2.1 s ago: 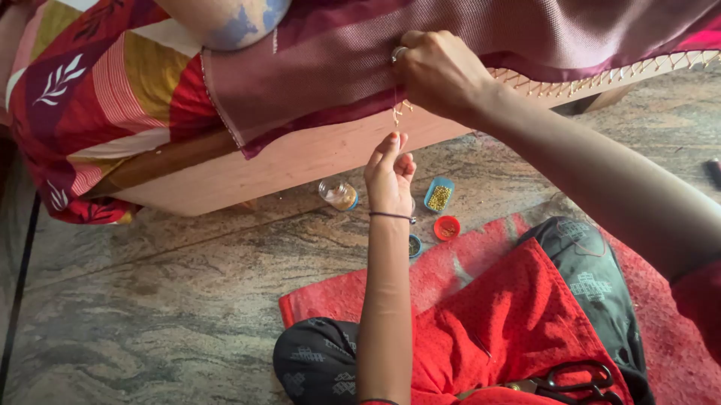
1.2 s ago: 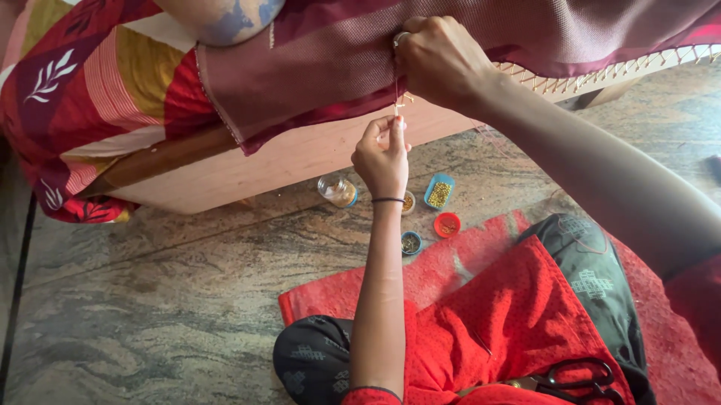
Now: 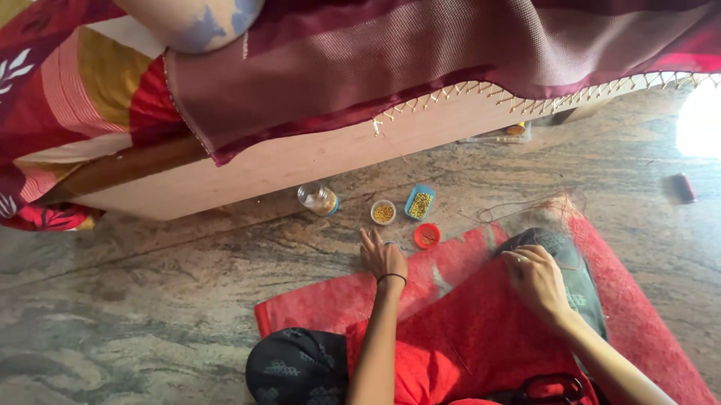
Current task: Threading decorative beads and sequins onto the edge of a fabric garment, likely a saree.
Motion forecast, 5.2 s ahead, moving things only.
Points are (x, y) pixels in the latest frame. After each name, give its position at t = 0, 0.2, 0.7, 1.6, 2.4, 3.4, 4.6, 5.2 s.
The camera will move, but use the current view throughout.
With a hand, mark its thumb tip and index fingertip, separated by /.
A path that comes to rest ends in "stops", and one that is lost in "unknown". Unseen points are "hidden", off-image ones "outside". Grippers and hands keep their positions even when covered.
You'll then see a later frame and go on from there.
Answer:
needle with maroon thread: (496, 231) (495, 228) (494, 230) (494, 229) (496, 238) (451, 247) (439, 256) (437, 252)
left hand: (401, 251)/(391, 248) (408, 245)/(397, 249) (387, 243)/(387, 246) (391, 251)/(384, 248) (395, 253)/(386, 248) (431, 243)/(428, 239) (428, 248)/(424, 242) (438, 251)/(431, 227)
right hand: (507, 262)/(505, 253) (505, 260)/(502, 250) (501, 256)/(499, 250) (499, 255)/(498, 249) (500, 258)/(498, 255) (451, 251)/(453, 244) (445, 262)/(444, 254) (445, 252)/(441, 246)

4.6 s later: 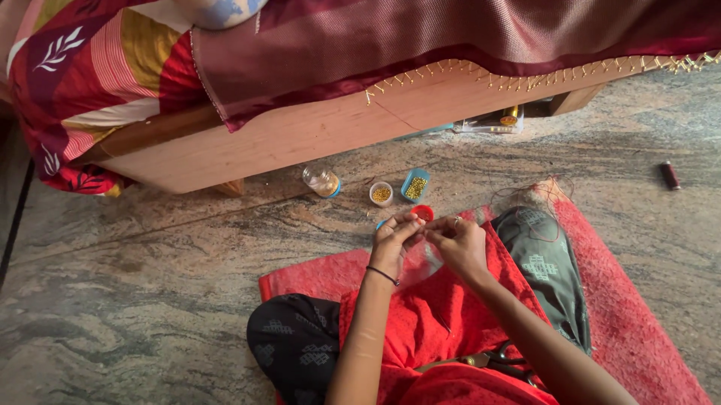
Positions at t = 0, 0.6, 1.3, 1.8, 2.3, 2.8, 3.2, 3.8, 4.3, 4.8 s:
needle with maroon thread: (424, 228) (421, 223) (496, 196) (498, 194) (494, 187) (491, 188) (491, 187) (493, 188) (427, 199) (420, 201)
left hand: (415, 223)/(412, 217) (422, 222)/(416, 199) (424, 245)/(421, 245) (407, 212)/(405, 214) (409, 174)/(407, 173) (384, 186)/(382, 185) (382, 190)/(378, 187) (387, 180)/(382, 179) (407, 193)/(414, 192) (405, 195)/(417, 190)
right hand: (429, 233)/(429, 227) (428, 223)/(425, 218) (535, 177)/(532, 179) (509, 188)/(512, 186) (499, 190)/(501, 182) (499, 187)/(499, 182) (495, 188)/(495, 183) (502, 191)/(499, 184) (431, 202)/(432, 199) (426, 206)/(427, 205)

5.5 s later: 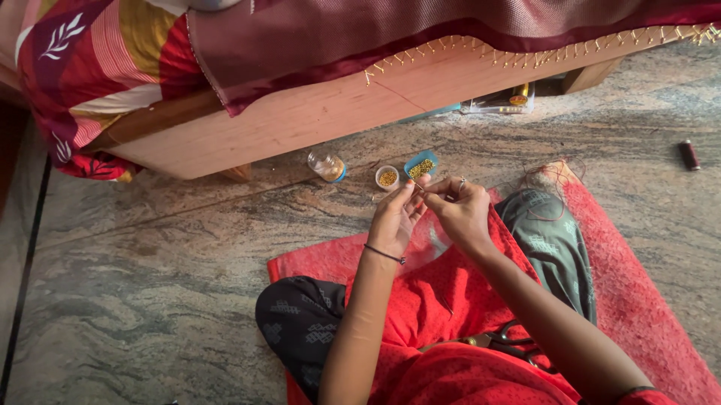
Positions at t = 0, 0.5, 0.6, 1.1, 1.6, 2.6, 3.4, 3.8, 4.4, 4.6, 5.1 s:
maroon saree with beaded edge: (434, 13) (434, 13) (434, 13) (434, 13) (434, 13) (434, 13) (422, 7) (422, 8) (418, 6) (416, 4) (412, 2)
needle with maroon thread: (420, 188) (419, 190) (419, 189) (420, 189) (419, 189) (459, 126) (367, 134) (367, 134) (366, 133) (364, 132) (360, 130)
left hand: (407, 184)/(420, 179) (409, 186)/(421, 180) (410, 185)/(421, 180) (410, 185)/(422, 179) (413, 189)/(420, 183) (369, 154)/(374, 152) (351, 103)/(355, 112) (350, 105)/(356, 112) (350, 104)/(356, 109) (343, 106)/(345, 114) (350, 103)/(351, 115)
right hand: (428, 194)/(427, 192) (427, 196)/(426, 193) (427, 196)/(425, 192) (428, 196)/(427, 194) (421, 193)/(421, 191) (572, 97)/(577, 100) (372, 117)/(371, 114) stops

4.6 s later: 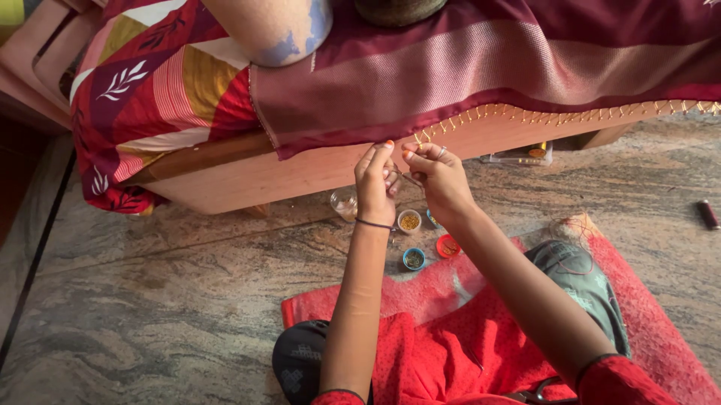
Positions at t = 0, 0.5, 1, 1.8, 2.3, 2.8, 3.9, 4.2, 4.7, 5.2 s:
maroon saree with beaded edge: (479, 60) (477, 58) (477, 61) (456, 74) stops
needle with maroon thread: (403, 169) (401, 167) (401, 162) (430, 144) (422, 153) (402, 160) (431, 149) (437, 153) (404, 160) (408, 151)
left hand: (387, 145)/(388, 152) (392, 141)/(393, 153) (393, 144)/(395, 150) (415, 182)/(426, 180) (411, 188)/(419, 186) (403, 192)/(411, 190) (402, 199)/(410, 198) (405, 202)/(414, 202) (367, 204)/(400, 205) (348, 245)/(378, 249)
right hand: (408, 154)/(408, 150) (410, 155)/(411, 153) (423, 132)/(429, 124) (684, 292)/(696, 315) (537, 180)/(537, 171) (415, 146)/(418, 144) (488, 167)/(495, 170) (662, 264)/(665, 283) (616, 254)/(619, 249) (426, 163)/(427, 158)

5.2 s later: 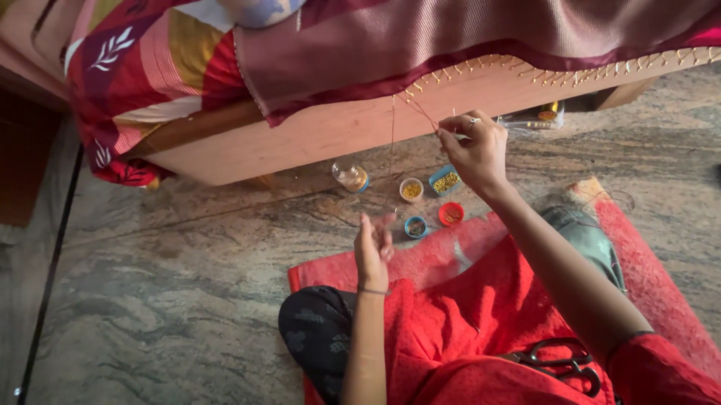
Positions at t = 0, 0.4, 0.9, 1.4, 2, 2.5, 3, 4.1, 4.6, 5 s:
maroon saree with beaded edge: (467, 23) (467, 23) (467, 23) (467, 23) (467, 23) (467, 23) (465, 38) (467, 45) (467, 43) (467, 38)
needle with maroon thread: (422, 117) (418, 119) (401, 128) (402, 124) (430, 146) (435, 138) (405, 114) (388, 112) stops
left hand: (361, 216)/(391, 220) (352, 259)/(378, 267) (343, 266)/(371, 271) (346, 267)/(373, 272) (418, 214)/(428, 210) (405, 126)/(413, 123) (382, 125)/(379, 114) (384, 124)/(387, 118) stops
right hand: (441, 127)/(442, 123) (433, 123)/(438, 116) (448, 106)/(453, 104) (428, 128)/(431, 120) (626, 209)/(626, 209) (708, 276)/outside (435, 101)/(432, 83) (403, 104)/(393, 102) stops

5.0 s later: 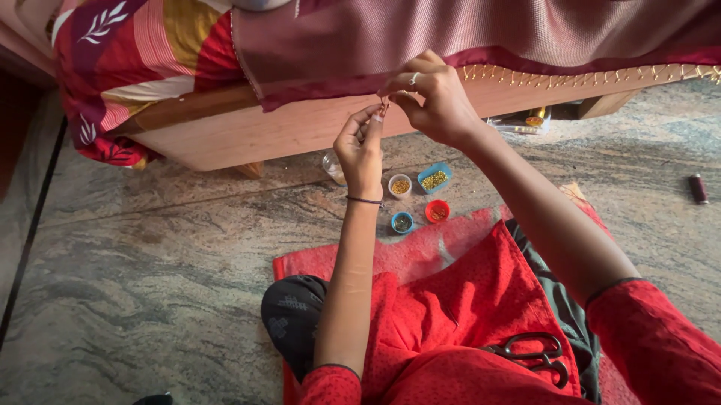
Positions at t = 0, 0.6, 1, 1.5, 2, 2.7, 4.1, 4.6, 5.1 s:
maroon saree with beaded edge: (464, 25) (475, 16) (472, 24) (471, 29) (473, 19) (451, 33) (455, 14) (472, 6) outside
needle with maroon thread: (383, 102) (424, 128) (419, 127) (415, 137) (413, 124) (416, 123) (409, 186) (405, 185) (410, 194)
left hand: (378, 113)/(382, 109) (379, 121)/(383, 117) (390, 124)/(393, 120) (384, 126)/(387, 121) (387, 124)/(389, 123) (386, 124)/(390, 121) (385, 118)/(390, 116) (380, 100)/(388, 111) (384, 104)/(387, 124)
right hand: (392, 96)/(385, 92) (473, 173)/(469, 166) (645, 268)/(649, 278) (449, 163)/(445, 166) unknown

